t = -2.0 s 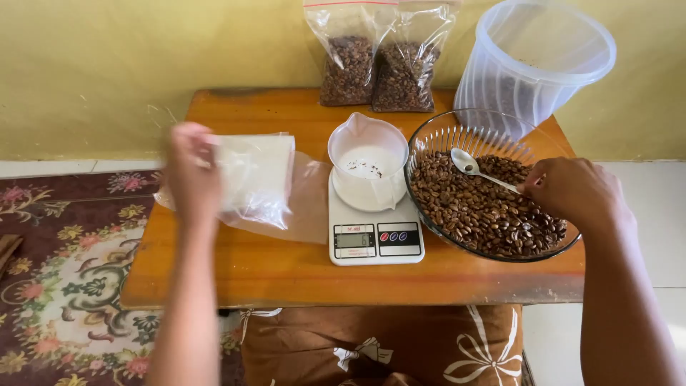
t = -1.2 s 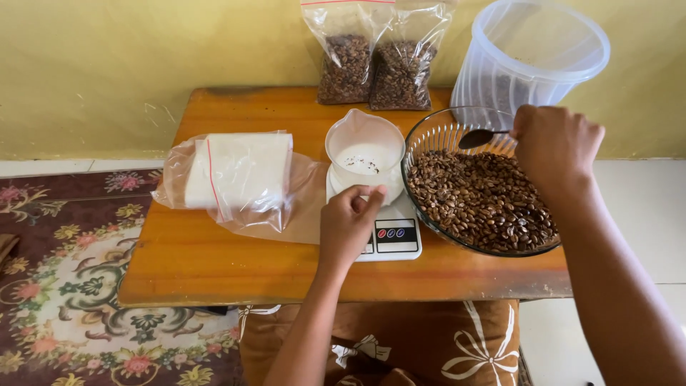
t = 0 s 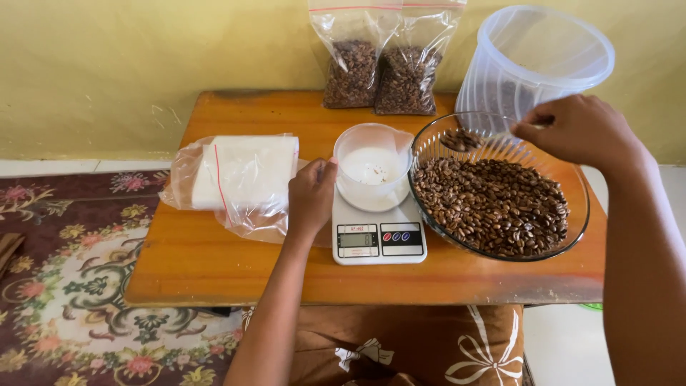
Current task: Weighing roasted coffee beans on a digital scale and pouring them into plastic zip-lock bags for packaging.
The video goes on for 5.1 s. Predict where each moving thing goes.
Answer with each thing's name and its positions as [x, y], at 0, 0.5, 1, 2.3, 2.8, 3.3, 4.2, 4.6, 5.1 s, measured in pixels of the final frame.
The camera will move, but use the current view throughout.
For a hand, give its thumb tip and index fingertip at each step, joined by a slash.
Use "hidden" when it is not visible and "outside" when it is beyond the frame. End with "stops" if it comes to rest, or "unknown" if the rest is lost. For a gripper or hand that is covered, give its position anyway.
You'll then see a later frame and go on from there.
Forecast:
metal spoon: [488, 136] [418, 125] [493, 168] [499, 131] [488, 167] [478, 127] [486, 174] [497, 167] [445, 129]
left hand: [333, 160]/[323, 189] [334, 163]/[336, 186] [334, 161]/[332, 188] stops
right hand: [515, 127]/[528, 141] [459, 125]/[464, 130] [500, 161]/[505, 162] [523, 125]/[533, 126] [509, 160]/[515, 161] [509, 116]/[532, 139] [494, 169]/[500, 170] [520, 160]/[531, 171] [477, 119]/[493, 131]

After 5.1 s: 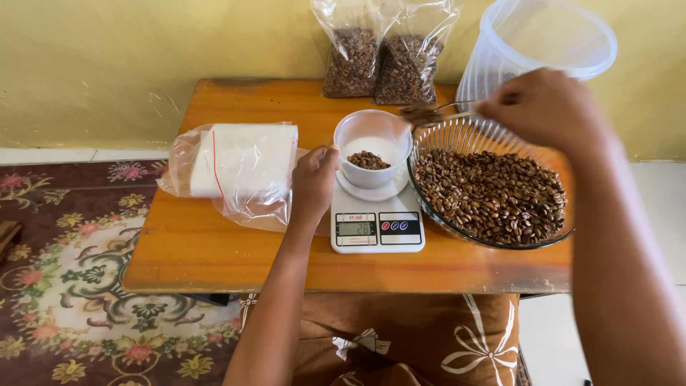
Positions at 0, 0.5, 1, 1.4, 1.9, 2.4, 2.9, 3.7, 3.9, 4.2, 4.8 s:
metal spoon: [446, 116] [493, 115] [488, 160] [494, 142] [399, 130] [487, 162] [498, 150] [495, 123] [484, 160] [488, 160] [482, 126]
right hand: [479, 106]/[494, 119] [523, 113]/[539, 127] [514, 155]/[521, 157] [522, 138]/[537, 152] [429, 131]/[440, 127] [502, 157]/[504, 156] [525, 143]/[537, 161] [523, 112]/[538, 121] [505, 155]/[500, 157] [508, 152]/[516, 157] [509, 116]/[531, 133]

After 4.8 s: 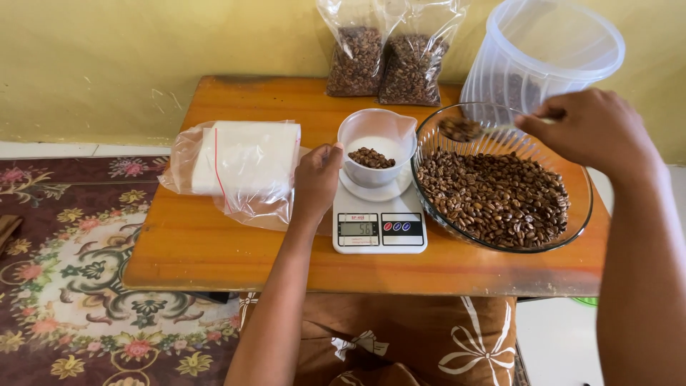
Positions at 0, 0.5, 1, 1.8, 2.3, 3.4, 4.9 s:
metal spoon: [489, 128] [475, 105] [488, 163] [444, 118] [500, 137] [465, 126] [493, 134]
left hand: [338, 145]/[332, 173] [338, 145]/[346, 164] [337, 146]/[333, 173] stops
right hand: [517, 119]/[539, 136] [509, 102]/[523, 108] [502, 156]/[509, 163] [469, 109]/[493, 135] [527, 131]/[537, 132] [493, 116]/[520, 138] [521, 128]/[559, 154]

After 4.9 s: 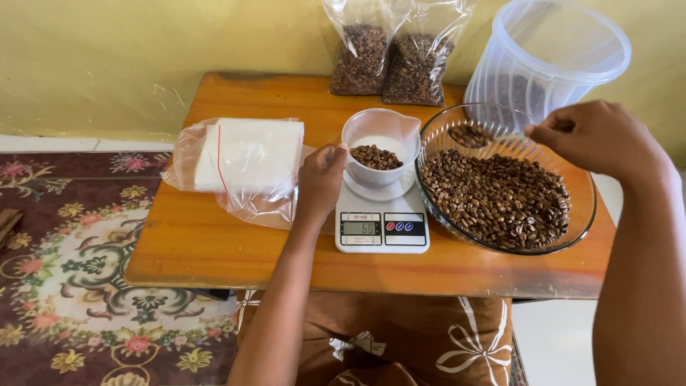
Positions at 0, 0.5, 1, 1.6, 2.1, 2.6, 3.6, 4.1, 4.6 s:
metal spoon: [499, 135] [450, 105] [491, 167] [501, 139] [451, 103] [488, 167] [410, 118] [494, 166] [502, 159]
right hand: [528, 129]/[566, 156] [495, 106]/[490, 108] [510, 162]/[514, 169] [531, 136]/[553, 161] [486, 101]/[496, 110] [503, 160]/[509, 169] [443, 120]/[453, 121] [517, 164]/[515, 163] [532, 154]/[545, 175]

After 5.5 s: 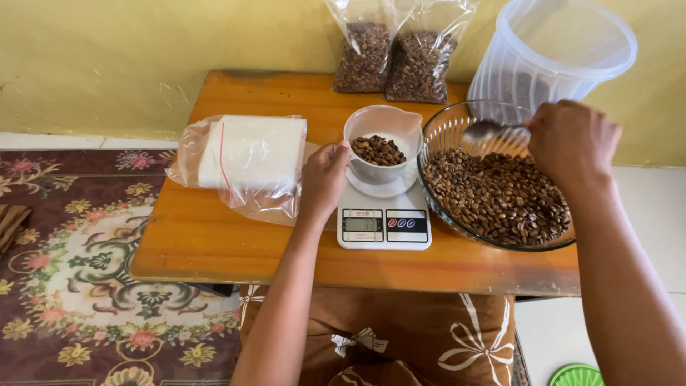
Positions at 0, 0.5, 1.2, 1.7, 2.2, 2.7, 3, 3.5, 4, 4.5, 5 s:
metal spoon: [502, 128] [490, 157] [436, 118] [503, 130] [494, 161] [495, 123] [419, 121] [503, 153] [504, 160] [462, 118] [505, 130]
right hand: [537, 122]/[539, 128] [516, 147]/[519, 158] [469, 108]/[473, 117] [531, 121]/[534, 130] [519, 153]/[531, 167] [530, 114]/[563, 139] [441, 109]/[452, 111] [543, 143]/[553, 152] [529, 152]/[539, 172] [491, 107]/[518, 129] [532, 122]/[549, 138]

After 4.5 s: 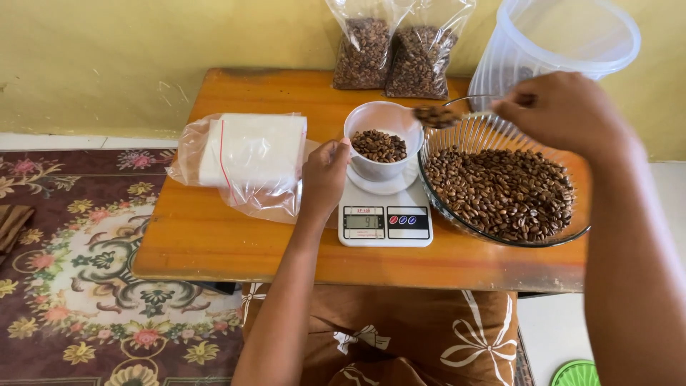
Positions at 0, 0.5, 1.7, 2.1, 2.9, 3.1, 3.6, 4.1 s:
metal spoon: [464, 114] [508, 126] [451, 109] [500, 129] [508, 142] [490, 121] [455, 103] [488, 167]
right hand: [493, 102]/[521, 125] [535, 117]/[553, 133] [479, 102]/[489, 111] [539, 115]/[546, 124] [536, 136]/[557, 162] [521, 114]/[554, 138] [492, 105]/[502, 110] [509, 163]/[511, 168]

